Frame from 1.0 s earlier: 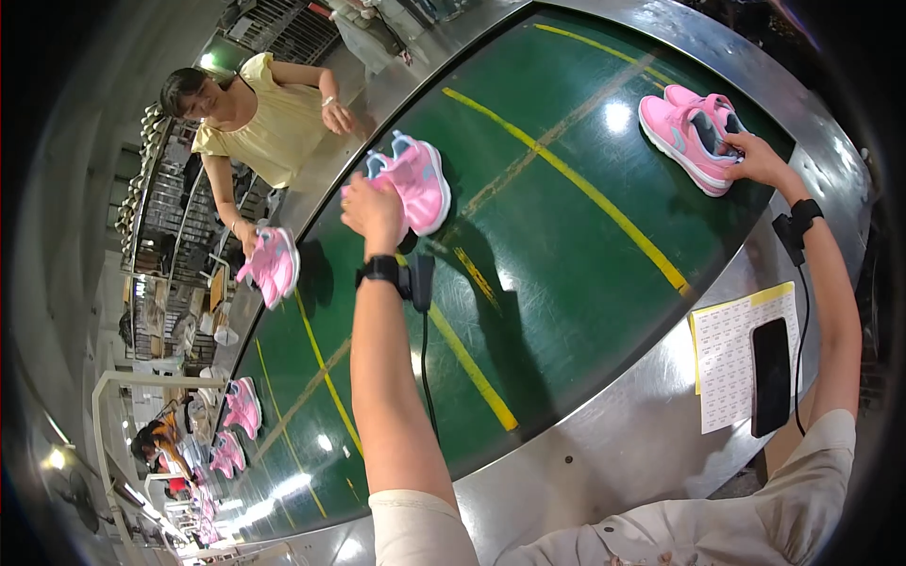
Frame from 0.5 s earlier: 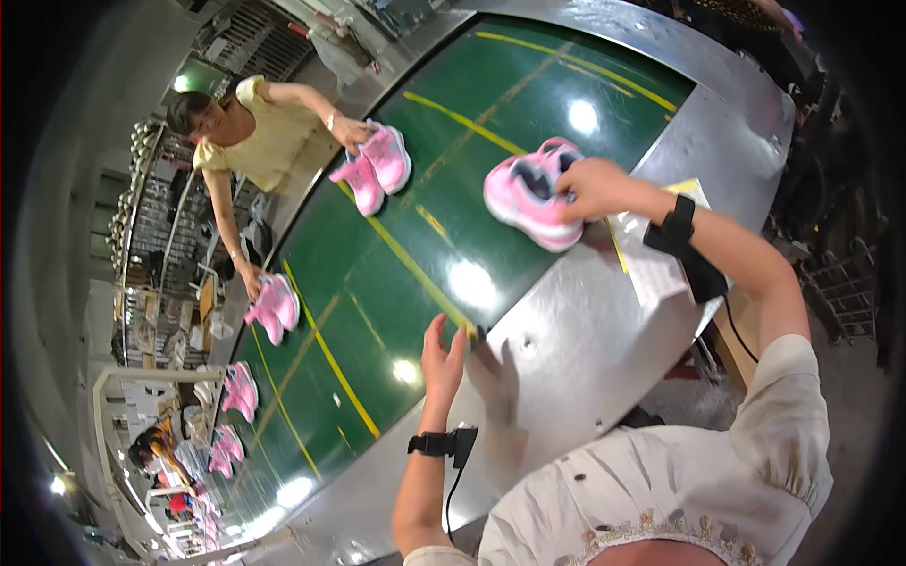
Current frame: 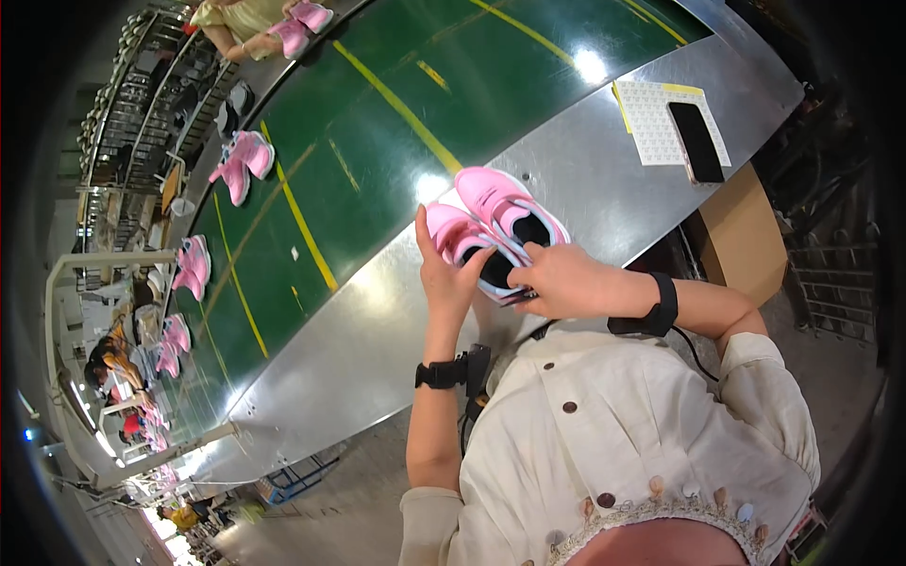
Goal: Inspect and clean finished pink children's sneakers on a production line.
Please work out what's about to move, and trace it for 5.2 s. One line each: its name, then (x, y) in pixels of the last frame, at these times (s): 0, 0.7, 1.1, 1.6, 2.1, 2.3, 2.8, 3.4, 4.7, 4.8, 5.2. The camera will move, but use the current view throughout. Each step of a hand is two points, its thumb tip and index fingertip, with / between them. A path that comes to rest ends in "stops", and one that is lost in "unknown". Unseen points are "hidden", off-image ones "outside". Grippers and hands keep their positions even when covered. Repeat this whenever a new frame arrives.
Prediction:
pink sneaker with light blue lining: (474, 252) (479, 264) (484, 254) (495, 270) (508, 264) (508, 264) (513, 261) (519, 256) (532, 252) stops
small black thread snips: (521, 293) (528, 292) (543, 278) (544, 219) (518, 250) (512, 253) (508, 247) (514, 241) (514, 226) stops
left hand: (492, 247)/(428, 206) (450, 191)/(446, 202) (450, 190)/(449, 198) (445, 188)/(442, 191) (474, 203)/(466, 218) (479, 202)/(471, 218) (490, 196)/(480, 211) (493, 194)/(480, 208) (507, 189)/(500, 199) stops
right hand: (525, 308)/(523, 285) (528, 306)/(517, 284) (538, 295)/(521, 265) (526, 251)/(525, 207) (521, 266)/(517, 240) (516, 266)/(515, 244) (515, 257)/(515, 239) (518, 250)/(517, 235) (529, 228)/(518, 221) stops

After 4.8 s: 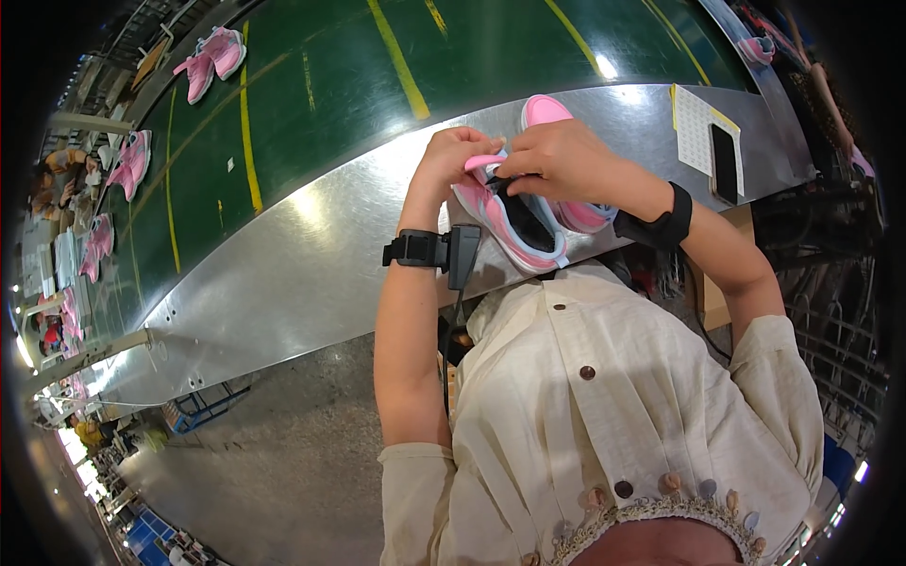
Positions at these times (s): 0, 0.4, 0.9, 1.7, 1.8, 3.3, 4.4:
pink sneaker with light blue lining: (514, 218) (520, 214) (515, 200) (576, 162) stops
pink sneaker with light blue lining: (566, 160) (566, 160) (566, 160) (646, 166) (650, 163) (642, 143) (629, 135)
small black thread snips: (500, 181) (500, 179) (584, 117) (608, 164) (610, 166) (604, 131) (591, 122)
left hand: (502, 140)/(489, 149) (502, 138)/(493, 146) (485, 130)/(475, 130) (595, 132)/(584, 115) (594, 124)/(581, 108) (564, 112)/(566, 108) (558, 112)/(556, 113)
right hand: (518, 190)/(509, 176) (517, 189)/(509, 175) (576, 125)/(559, 111) (585, 177)/(598, 160) (586, 177)/(598, 161) (599, 137)/(592, 124) (602, 135)/(595, 116)

